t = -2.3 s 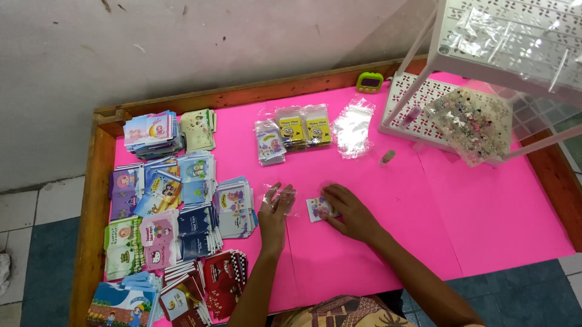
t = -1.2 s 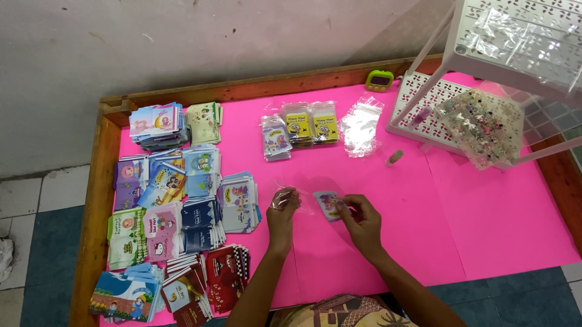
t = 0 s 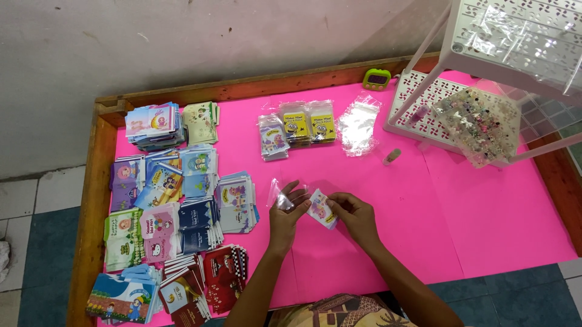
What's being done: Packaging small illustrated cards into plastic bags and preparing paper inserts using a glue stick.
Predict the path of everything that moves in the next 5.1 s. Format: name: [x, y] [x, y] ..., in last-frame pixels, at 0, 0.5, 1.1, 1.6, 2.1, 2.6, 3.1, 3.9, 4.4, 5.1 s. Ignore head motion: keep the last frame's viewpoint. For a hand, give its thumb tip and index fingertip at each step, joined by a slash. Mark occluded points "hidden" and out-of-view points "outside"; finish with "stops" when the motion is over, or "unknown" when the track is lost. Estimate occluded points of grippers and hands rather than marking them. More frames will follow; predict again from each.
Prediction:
small lavender cartoon card: [322, 209] [323, 203] [331, 195] [320, 195] [318, 196] [320, 196] [320, 198] [318, 206] [321, 200] [278, 138]
clear plastic bag: [286, 197] [299, 202] [319, 198] [320, 195] [318, 196] [320, 195] [321, 195] [318, 203] [322, 195] [277, 135]
left hand: [311, 202]/[298, 183] [314, 203]/[297, 184] [322, 205]/[319, 200] [316, 199]/[312, 198] [317, 201]/[312, 194] [320, 206]/[315, 198] [319, 203]/[317, 200] [319, 205]/[317, 197] [313, 203]/[312, 195] [278, 140]/[263, 131]
right hand: [330, 204]/[330, 198] [321, 210]/[330, 191] [339, 200]/[332, 177] [334, 187]/[331, 182] [333, 186]/[328, 182] [336, 187]/[331, 182] [328, 194]/[330, 182] [326, 199]/[325, 191] [351, 171]/[354, 165] [346, 180]/[346, 174]

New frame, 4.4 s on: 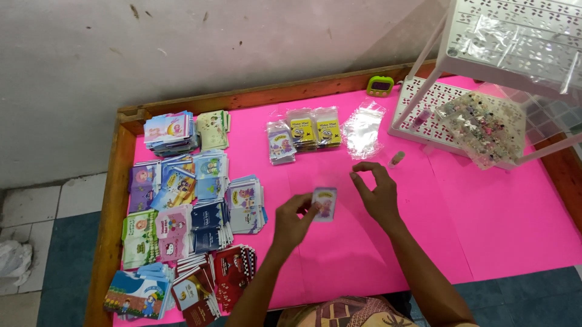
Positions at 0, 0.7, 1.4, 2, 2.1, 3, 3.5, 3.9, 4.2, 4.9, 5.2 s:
small lavender cartoon card: [324, 203] [284, 144] stops
clear plastic bag: [325, 199] [283, 142] stops
folding cartoon card with white inside: [244, 207] [244, 207] [248, 195] [252, 191] [262, 195] [327, 197] [322, 195] stops
glue stick: [397, 160] [397, 160] [397, 160] [397, 160] [397, 160] [394, 163] [347, 205] [352, 196] [335, 211] [349, 188] [337, 187]
left hand: [316, 206]/[315, 198] [284, 146]/[270, 138] [266, 198]/[254, 198] [267, 195]/[260, 201] [277, 197]/[272, 202] [315, 204]/[305, 181] [317, 205]/[317, 199] [317, 206]/[316, 200] [317, 207]/[316, 199] stops
right hand: [352, 176]/[356, 169] [348, 184]/[349, 179] [343, 190]/[345, 184] [343, 192]/[345, 188] [340, 195]/[341, 188] [385, 165]/[397, 165] [339, 211]/[343, 201] [345, 201]/[348, 194] [331, 216]/[333, 207] [343, 192]/[347, 185] [333, 191]/[335, 184]

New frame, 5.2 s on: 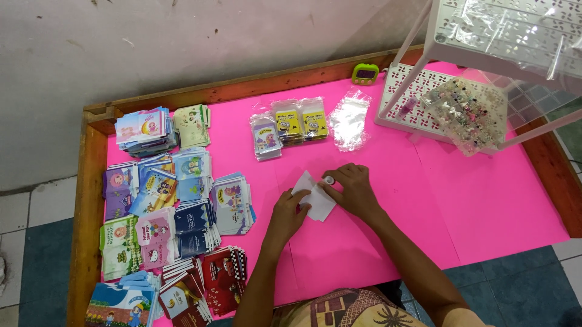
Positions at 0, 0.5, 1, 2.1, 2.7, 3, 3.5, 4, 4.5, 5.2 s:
glue stick: [327, 181] [329, 183] [336, 198] [333, 205] [351, 173] [381, 163] [395, 163] stops
left hand: [307, 206]/[308, 194] [308, 206]/[306, 191] [309, 206]/[307, 190] [309, 207]/[308, 191] [309, 204]/[311, 191] [326, 214]/[320, 198] [330, 215]/[332, 207] [327, 212]/[319, 209] [315, 218]/[316, 201] [310, 219]/[311, 199]
right hand: [323, 185]/[325, 177] [326, 185]/[327, 179] [333, 201]/[334, 195] [330, 209]/[330, 203] [353, 178]/[360, 173] [376, 174]/[388, 160] [384, 169]/[396, 161] [360, 189]/[374, 181] [338, 205]/[339, 198] [329, 210]/[332, 209]

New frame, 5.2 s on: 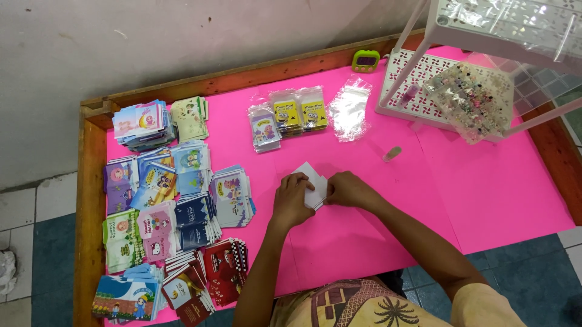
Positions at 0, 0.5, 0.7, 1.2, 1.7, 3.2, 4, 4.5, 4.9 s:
folding cartoon card with white inside: [310, 186] [310, 186] [310, 186] [311, 185] [312, 184] [321, 204] stops
left hand: [311, 212]/[312, 192] [311, 212]/[312, 192] [311, 213]/[311, 192] [311, 210]/[314, 190] [312, 208]/[320, 189] [331, 212]/[321, 193] stops
right hand: [330, 202]/[333, 201] [323, 208]/[329, 205] [319, 209]/[325, 207] [328, 201]/[332, 197] [344, 187]/[346, 184] [320, 187]/[323, 181] [327, 185]/[327, 182] [339, 182]/[339, 179] [327, 186]/[327, 184]

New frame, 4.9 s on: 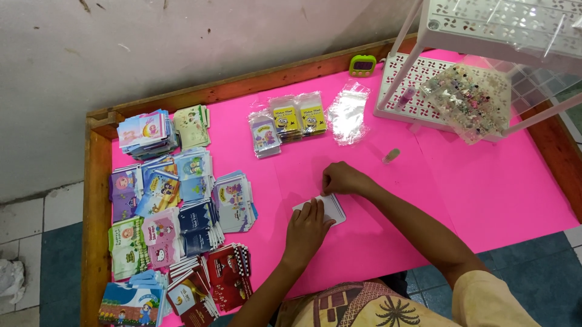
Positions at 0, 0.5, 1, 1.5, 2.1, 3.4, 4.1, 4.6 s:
folding cartoon card with white inside: [321, 211] [321, 209] [315, 213] [334, 172] [326, 180] [323, 184] [316, 193] [325, 206]
left hand: [334, 220]/[320, 202] [334, 217]/[320, 201] [333, 218]/[320, 203] [331, 213]/[323, 210] [315, 204]/[317, 209] [321, 206]/[311, 197] [318, 208]/[306, 191] [313, 204]/[314, 195]
right hand: [327, 193]/[327, 191] [336, 194]/[335, 187] [333, 202]/[335, 196] [332, 198]/[329, 193] [337, 188]/[335, 197] [335, 194]/[338, 184] [334, 192]/[326, 186] [328, 202]/[324, 200]

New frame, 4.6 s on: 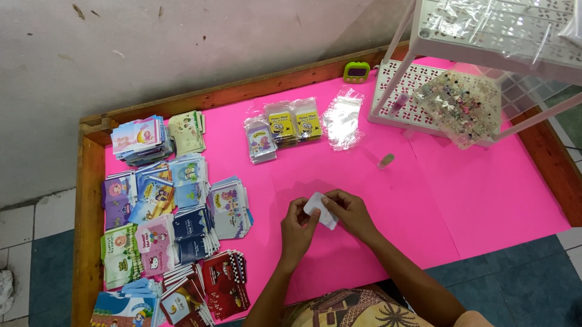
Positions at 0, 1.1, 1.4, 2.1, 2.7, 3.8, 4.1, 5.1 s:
folding cartoon card with white inside: [321, 210] [309, 221] [314, 212] [319, 217] [313, 227] [320, 221] stops
left hand: [309, 208]/[310, 199] [294, 205]/[298, 209] [298, 200]/[301, 199] [313, 209]/[308, 198] [304, 209]/[305, 212] [308, 209]/[308, 209] [311, 211]/[309, 213] [305, 204]/[300, 202]
right hand: [324, 206]/[320, 204] [336, 219]/[335, 225] [325, 219]/[323, 211] [324, 211]/[318, 206] [328, 222]/[327, 228] [324, 212]/[322, 206] [320, 216]/[318, 214] [333, 160]/[343, 145]

